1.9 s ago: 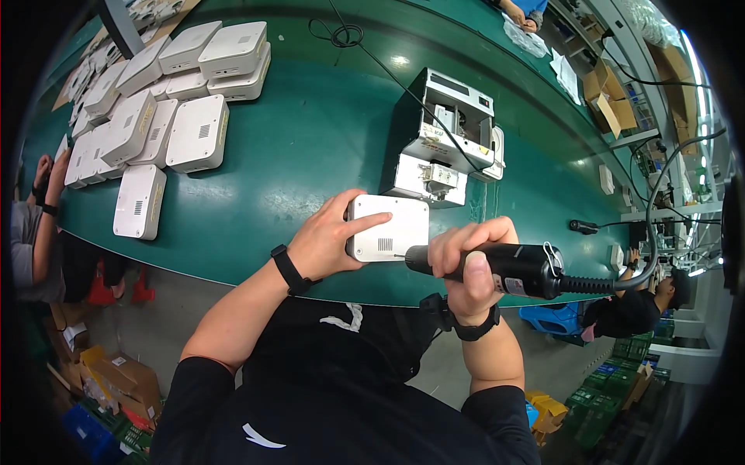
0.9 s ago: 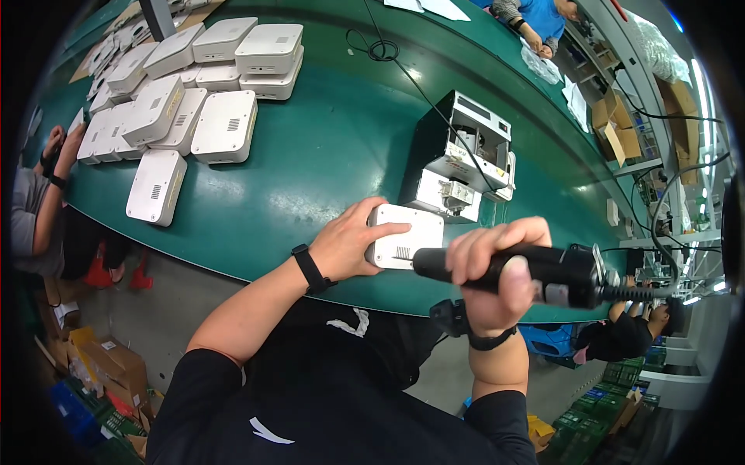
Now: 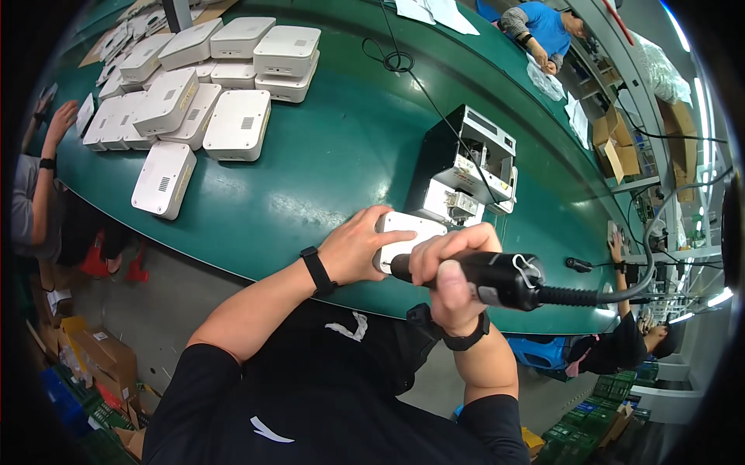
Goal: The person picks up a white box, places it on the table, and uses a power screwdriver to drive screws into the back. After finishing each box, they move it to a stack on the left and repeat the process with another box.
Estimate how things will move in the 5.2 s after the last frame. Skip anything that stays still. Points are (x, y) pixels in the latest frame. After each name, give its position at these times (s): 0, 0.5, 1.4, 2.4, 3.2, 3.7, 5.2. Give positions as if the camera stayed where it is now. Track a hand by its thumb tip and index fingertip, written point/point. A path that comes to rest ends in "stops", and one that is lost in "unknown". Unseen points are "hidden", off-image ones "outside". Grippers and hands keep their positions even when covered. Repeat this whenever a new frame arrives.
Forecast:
black power screwdriver: (477, 277) (529, 297) (525, 318) (563, 216) (541, 242) (539, 242) (526, 212)
white plastic box: (410, 243) (360, 219) (587, 148) stops
white plastic box: (164, 179) (164, 179) (166, 174) (432, 260) (428, 257) stops
left hand: (385, 271)/(413, 233) (319, 228)/(324, 221) (191, 188)/(164, 155) (393, 283)/(428, 238) (388, 282)/(421, 237) (390, 281)/(422, 237) (392, 277)/(426, 231)
right hand: (462, 268)/(465, 247) (542, 282)/(541, 279) (538, 305)/(536, 303) (561, 189)/(554, 191) (537, 222)/(534, 223) (532, 219)/(530, 221) (513, 191)/(512, 192)

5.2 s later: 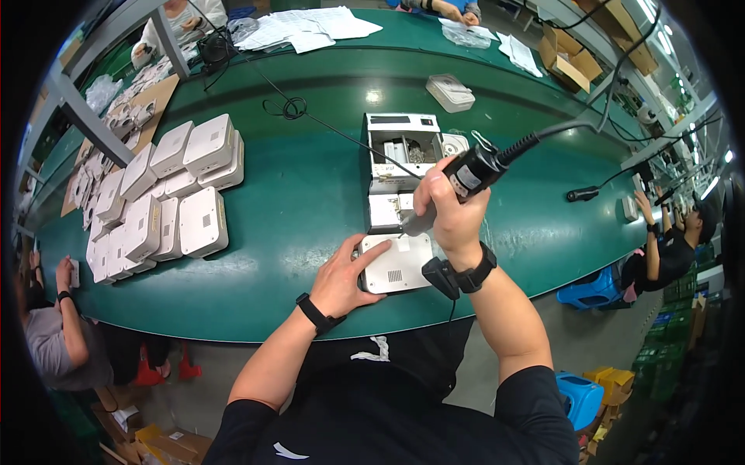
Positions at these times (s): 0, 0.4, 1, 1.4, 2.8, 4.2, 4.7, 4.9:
black power screwdriver: (458, 186) (473, 174) (443, 193) (434, 193) (496, 245) (473, 250) (461, 262) (468, 243)
right hand: (432, 173)/(435, 174) (460, 148)/(459, 152) (415, 180)/(419, 176) (400, 187)/(408, 179) (480, 232)/(480, 226) (454, 239)/(455, 226) (433, 256)/(440, 246) (451, 230)/(454, 221)

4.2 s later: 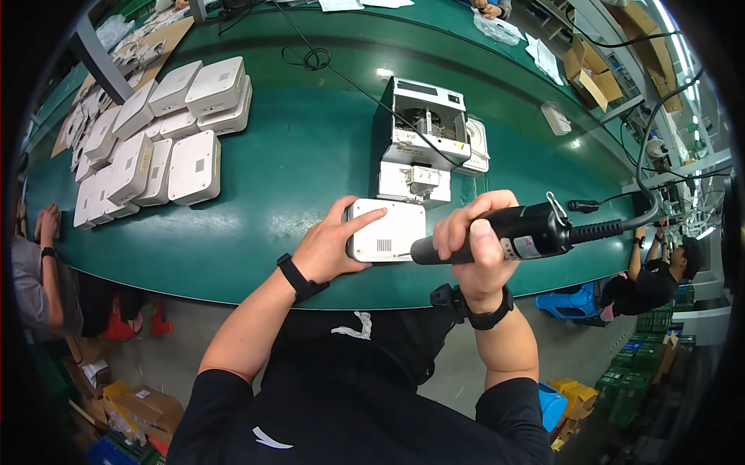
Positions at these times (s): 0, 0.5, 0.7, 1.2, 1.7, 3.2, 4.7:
black power screwdriver: (495, 236) (479, 246) (491, 228) (494, 181) (430, 253) (513, 253) (501, 145)
white plastic box: (387, 230) (389, 225) (382, 227) (370, 233) (359, 229) (475, 80) (475, 80)
white plastic box: (194, 167) (194, 167) (194, 167) (194, 167) (194, 167) (194, 167) (388, 243)
left hand: (366, 261)/(385, 212) (367, 262)/(386, 212) (366, 262)/(386, 212) (367, 262)/(386, 212) (374, 265)/(387, 212) (318, 136)/(306, 114) (375, 280)/(391, 232)
right hand: (479, 220)/(478, 208) (453, 235)/(458, 226) (476, 210)/(477, 202) (486, 153)/(482, 154) (399, 250)/(411, 224) (506, 240)/(513, 236) (498, 115)/(489, 123)

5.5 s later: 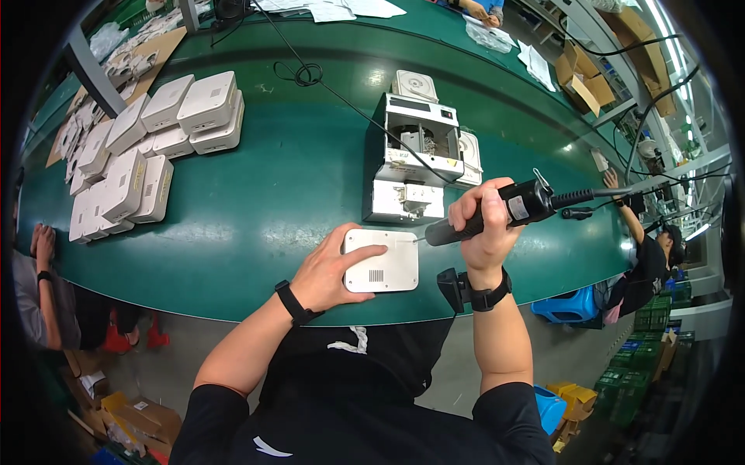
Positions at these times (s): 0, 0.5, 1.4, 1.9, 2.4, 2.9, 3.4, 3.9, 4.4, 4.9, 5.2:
black power screwdriver: (492, 213) (490, 207) (471, 186) (475, 188) (493, 186) (460, 200) (471, 197) (488, 194) (496, 250) (491, 244) (497, 211)
white plastic box: (381, 260) (382, 263) (386, 255) (389, 254) (397, 255) (405, 256) (400, 260) (389, 255) (377, 250) stops
right hand: (489, 190)/(482, 195) (489, 181)/(482, 185) (471, 161)/(459, 166) (479, 162)/(468, 166) (490, 155)/(478, 158) (443, 181)/(436, 178) (469, 168)/(459, 170) (488, 167)/(479, 168) (497, 233)/(486, 223) (487, 229)/(477, 225) (491, 188)/(482, 185)

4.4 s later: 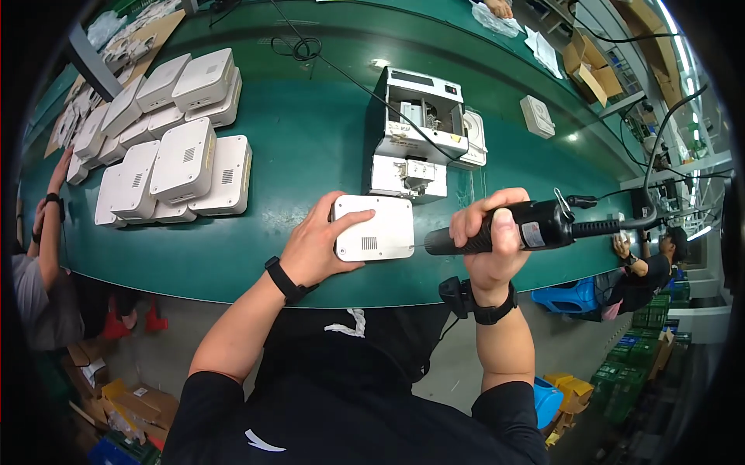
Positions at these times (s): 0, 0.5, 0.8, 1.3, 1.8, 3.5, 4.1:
black power screwdriver: (501, 230) (495, 224) (502, 188) (496, 199) (468, 246) (391, 254) (502, 240)
white plastic box: (374, 228) (372, 224) (366, 230) (361, 230) (363, 227) (350, 226) (328, 266)
left hand: (357, 261)/(373, 214) (358, 259)/(374, 213) (358, 260)/(372, 213) (360, 259)/(372, 212) (360, 260)/(373, 214) (368, 264)/(376, 215) (349, 281)/(348, 228)
right hand: (502, 212)/(490, 201) (491, 207)/(480, 203) (496, 162)/(486, 160) (501, 169)/(484, 165) (462, 238)/(452, 218) (366, 263)/(382, 224) (536, 217)/(507, 202)

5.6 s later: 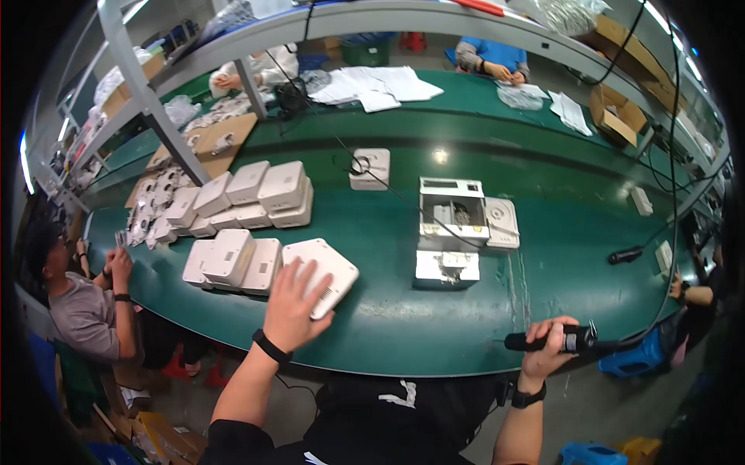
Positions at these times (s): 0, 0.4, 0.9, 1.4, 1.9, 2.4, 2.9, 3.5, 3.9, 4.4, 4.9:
black power screwdriver: (551, 339) (540, 311) (498, 231) (497, 255) (492, 255) (498, 237) (482, 249) (497, 232) (479, 248) (461, 256) (496, 223)
white plastic box: (322, 277) (401, 318) (415, 314) (417, 314) (419, 314) (430, 314) (430, 313) (444, 314) (447, 312) (444, 313) (415, 307)
white plastic box: (296, 258) (305, 272) stops
left hand: (327, 314)/(330, 273) (389, 352)/(422, 332) (399, 342)/(415, 296) unknown
right hand: (557, 323)/(558, 319) (543, 289)/(540, 286) (488, 206)/(484, 213) (489, 234)/(486, 239) (485, 233)/(484, 237) (490, 210)/(485, 219) (472, 229)/(470, 235) (494, 203)/(490, 207) (469, 228)/(465, 228) (441, 242)/(442, 242) (488, 201)/(486, 205)

